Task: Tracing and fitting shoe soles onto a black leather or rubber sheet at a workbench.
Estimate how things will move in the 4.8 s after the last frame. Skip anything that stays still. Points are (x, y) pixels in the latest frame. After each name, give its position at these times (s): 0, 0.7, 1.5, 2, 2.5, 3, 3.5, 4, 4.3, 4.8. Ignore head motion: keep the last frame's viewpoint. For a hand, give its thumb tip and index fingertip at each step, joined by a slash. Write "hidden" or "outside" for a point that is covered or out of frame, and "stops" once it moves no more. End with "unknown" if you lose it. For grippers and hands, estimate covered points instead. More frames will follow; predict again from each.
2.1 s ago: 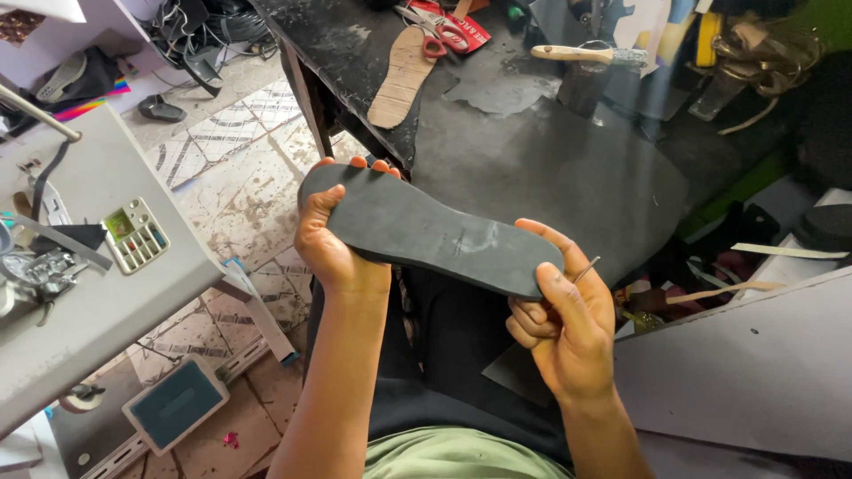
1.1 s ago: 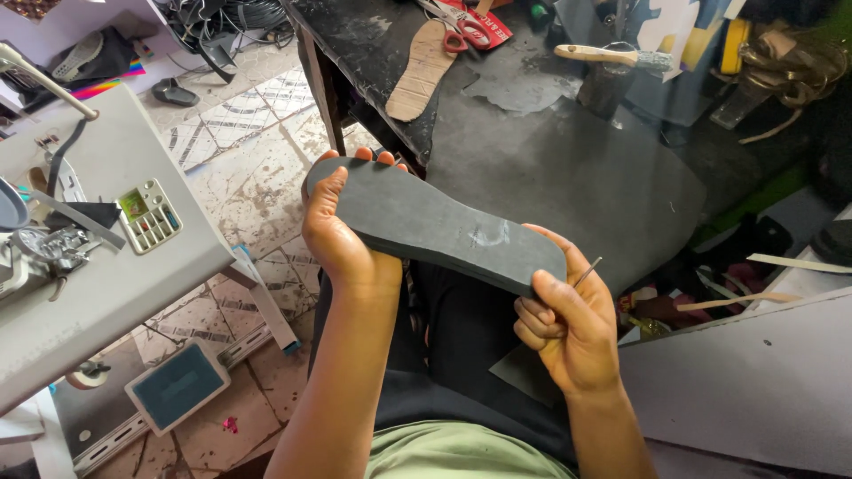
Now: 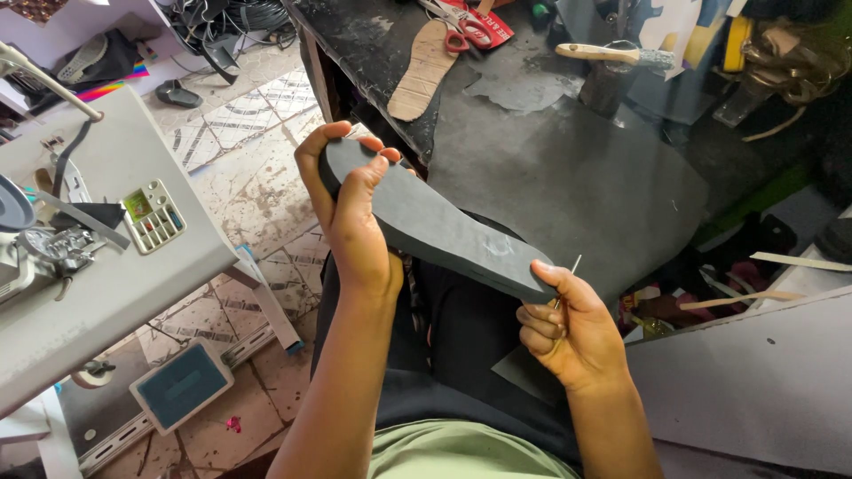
black foam sole with white scuff: (433, 216) (445, 210) (513, 254) (527, 247) (487, 250) (468, 249) (457, 252) (443, 267) (438, 267) (458, 243)
plain black foam sole: (426, 249) (439, 221) (514, 266) (528, 260) (487, 264) (467, 264) (456, 268) (437, 290) (432, 289) (455, 265)
thin silver marking pen: (572, 271) (615, 273) (676, 271) (690, 255) (685, 286) (668, 300) (657, 341) (657, 381) (647, 388) (693, 356)
left hand: (373, 164)/(341, 126) (362, 174)/(322, 98) (384, 270)/(389, 232) (405, 271)/(408, 236) (356, 246)/(352, 224) (343, 249)/(337, 219) (339, 237)/(334, 216) (351, 224)/(342, 208) (349, 226)/(336, 210) (324, 233)/(305, 217)
right hand: (544, 267)/(555, 296) (584, 269)/(559, 266) (617, 280)/(627, 252) (632, 260)/(638, 247) (600, 281)/(615, 255) (612, 298)/(598, 250) (589, 318)/(597, 258) (537, 359)/(565, 306) (531, 355)/(561, 313) (563, 307)/(611, 297)

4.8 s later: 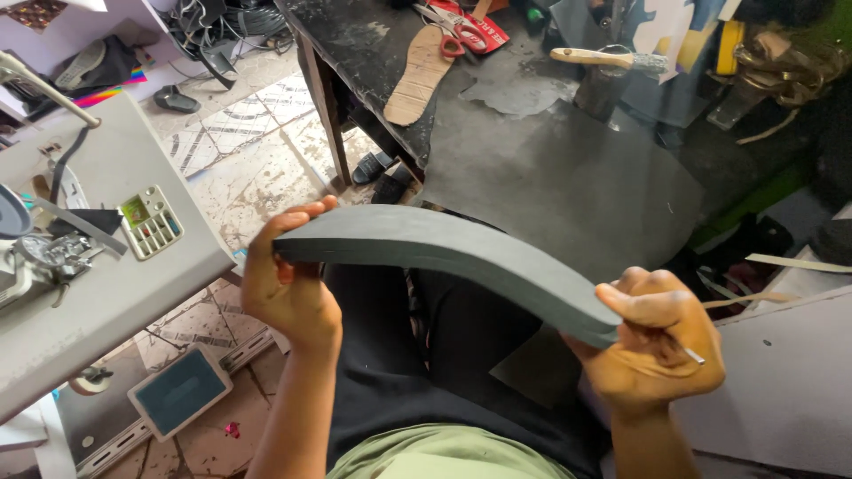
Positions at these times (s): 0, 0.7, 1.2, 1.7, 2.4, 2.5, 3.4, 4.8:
black foam sole with white scuff: (455, 241) (497, 205) (511, 199) (488, 265) (483, 246) (484, 243) (495, 246) (516, 249)
plain black foam sole: (453, 263) (497, 219) (510, 217) (488, 277) (483, 261) (483, 259) (494, 268) (518, 271)
thin silver marking pen: (687, 351) (673, 327) (703, 313) (691, 294) (674, 265) (675, 262) (697, 258) (689, 217)
left hand: (323, 232)/(303, 216) (380, 258)/(358, 239) (382, 261)/(371, 243) (354, 272)/(347, 242) (351, 273)/(334, 244) (350, 272)/(332, 242) (351, 285)/(336, 251) (357, 333)/(387, 272)
right hand: (559, 304)/(606, 294) (573, 267)/(618, 308) (594, 269)/(642, 294) (595, 325)/(602, 277) (604, 282)/(606, 244) (608, 278)/(608, 251) (641, 277)/(623, 267) (650, 244)/(625, 239)

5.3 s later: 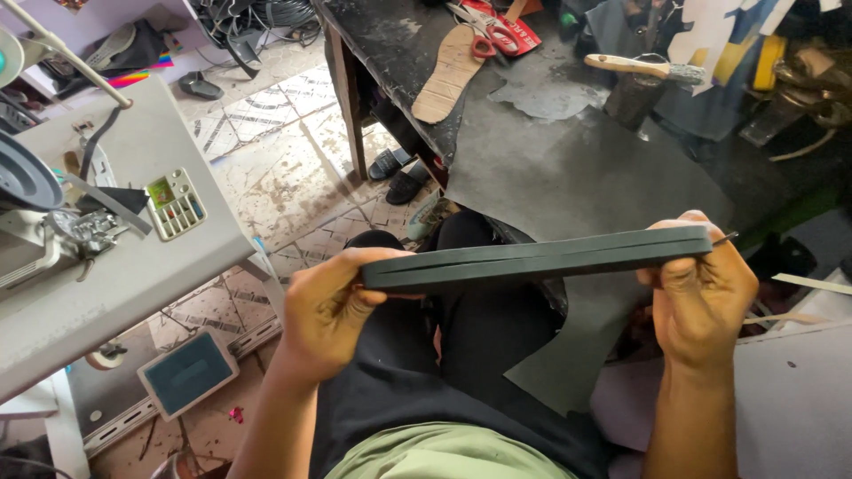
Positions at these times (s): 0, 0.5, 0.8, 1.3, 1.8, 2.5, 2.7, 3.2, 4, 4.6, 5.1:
black foam sole with white scuff: (535, 250) (555, 245) (529, 241) (529, 237) (529, 225) (580, 192) (545, 168) (552, 151) (554, 173) (563, 194) (516, 201)
plain black foam sole: (535, 267) (516, 268) (496, 271) (489, 270) (483, 269) (594, 224) (527, 217) (553, 209) (545, 208) (547, 214) (589, 235)
thin silver marking pen: (724, 238) (742, 280) (712, 301) (677, 337) hidden hidden hidden hidden (583, 325) (587, 334) (609, 281)
left hand: (388, 291)/(406, 255) (368, 263)/(369, 236) (366, 247)/(361, 226) (364, 232)/(367, 241) (403, 198)/(404, 174) (499, 215)/(497, 195) (533, 234)/(509, 205) (518, 235)/(506, 206) (545, 263)/(505, 197) (548, 269)/(501, 201) (478, 236)/(462, 204)
right hand: (679, 257)/(648, 252) (651, 284)/(661, 251) (623, 285)/(653, 246) (641, 276)/(654, 262) (568, 355)/(585, 335) (576, 296)/(577, 292) (509, 304)/(544, 258) (569, 276)/(552, 261) (552, 293)/(567, 258) (560, 300)/(570, 265) (612, 272)/(599, 281)

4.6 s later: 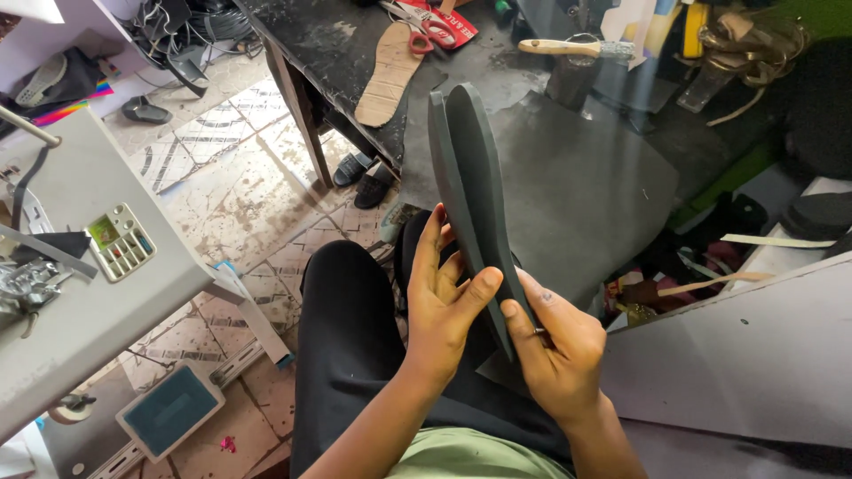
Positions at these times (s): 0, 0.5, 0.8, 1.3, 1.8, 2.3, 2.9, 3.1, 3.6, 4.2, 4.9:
black foam sole with white scuff: (461, 224) (442, 216) (449, 165) (459, 149) (473, 151) (495, 162) (497, 180) stops
plain black foam sole: (489, 216) (540, 224) (566, 185) (557, 185) (561, 185) (560, 183) (564, 187) (563, 189) (554, 182) (538, 163) (559, 145)
dark grey leather sheet: (546, 186) (546, 186) (546, 186) (546, 186) (546, 186) (546, 186) (546, 186) (534, 195) (519, 200) (514, 217) (524, 213)
thin silver marking pen: (539, 331) (561, 272) (570, 244) (583, 208) (582, 205) (594, 205) (585, 205) (582, 206) (586, 198) hidden hidden
left hand: (494, 272)/(445, 206) (431, 241)/(412, 210) (422, 202)/(411, 166) (442, 196)/(425, 165) (450, 198)/(439, 172) (483, 217)/(466, 195) (435, 216)/(434, 221) (428, 198)/(428, 216) (405, 189)/(410, 195) (440, 223)/(444, 231) (453, 240)/(463, 251)
right hand: (510, 300)/(516, 265) (566, 259)/(555, 269) (589, 204)/(590, 221) (573, 206)/(582, 203) (547, 209)/(585, 197) (549, 223)/(589, 193) (546, 224)/(591, 194) (543, 224)/(588, 196) (548, 230)/(589, 198) (557, 212)/(582, 183) (594, 181)/(598, 145)

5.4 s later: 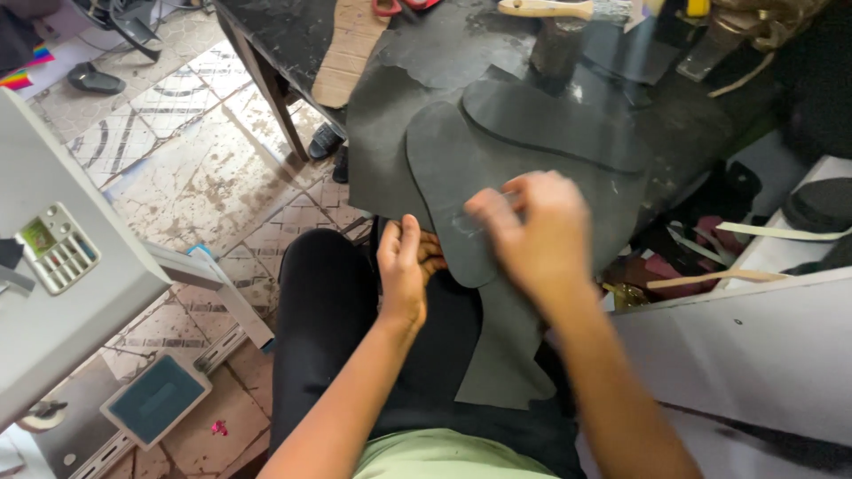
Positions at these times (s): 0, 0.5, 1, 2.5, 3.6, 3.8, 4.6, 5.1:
black foam sole with white scuff: (449, 189) (459, 157) (598, 151) (468, 198) (480, 192) (483, 187) (478, 155) (478, 155)
plain black foam sole: (552, 126) (552, 126) (552, 126) (552, 126) (519, 123) stops
dark grey leather sheet: (503, 193) (505, 189) (496, 213) (503, 192) stops
thin silver marking pen: hidden hidden hidden (530, 206) (561, 161) (564, 162) (709, 180) (711, 181)
left hand: (410, 216)/(426, 225) (398, 178)/(403, 164) (370, 89)/(379, 75) (438, 231)/(437, 244) (508, 211)/(478, 156) (508, 209)/(478, 155) (512, 202)/(487, 147) (546, 190)/(549, 143)
right hand: (472, 201)/(512, 191) (465, 225)/(488, 184) (630, 200)/(626, 171) (515, 213)/(520, 199) (528, 174)/(567, 144) (522, 179)/(566, 157) (678, 151)/(658, 156) (715, 154)/(662, 165)

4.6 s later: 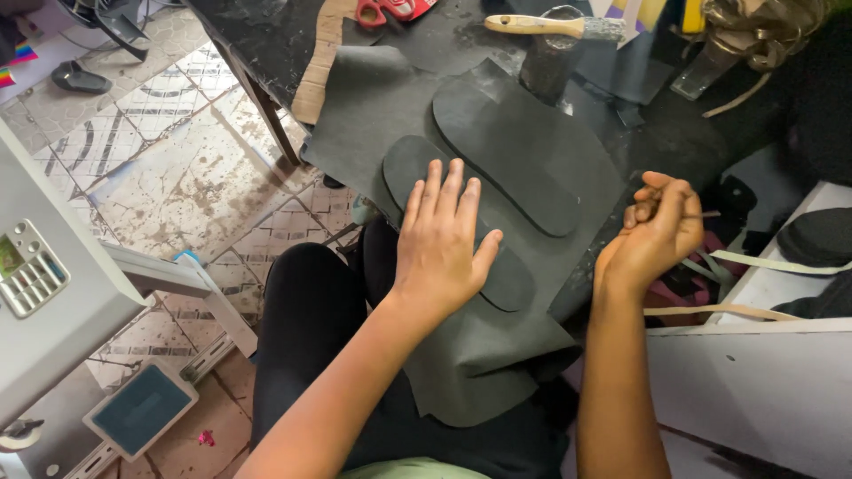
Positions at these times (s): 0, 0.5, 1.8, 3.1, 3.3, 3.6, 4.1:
plain black foam sole: (506, 157) (506, 157) (513, 145) (514, 155) (514, 155) (514, 155) (522, 145)
thin silver marking pen: (703, 214) (705, 216) (569, 192) (696, 218) (704, 227) (652, 213) (568, 192)
left hand: (495, 234)/(469, 176) (532, 220)/(535, 172) (512, 209)/(522, 178) (505, 209)/(518, 182) (510, 210)/(518, 184) (495, 203)/(516, 184) (454, 93)/(466, 72)
right hand: (671, 182)/(650, 186) (709, 188)/(654, 196) (535, 210)/(560, 174) (676, 178)/(653, 172) (714, 194)/(673, 184) (571, 177)/(580, 178) (525, 206)/(559, 171)

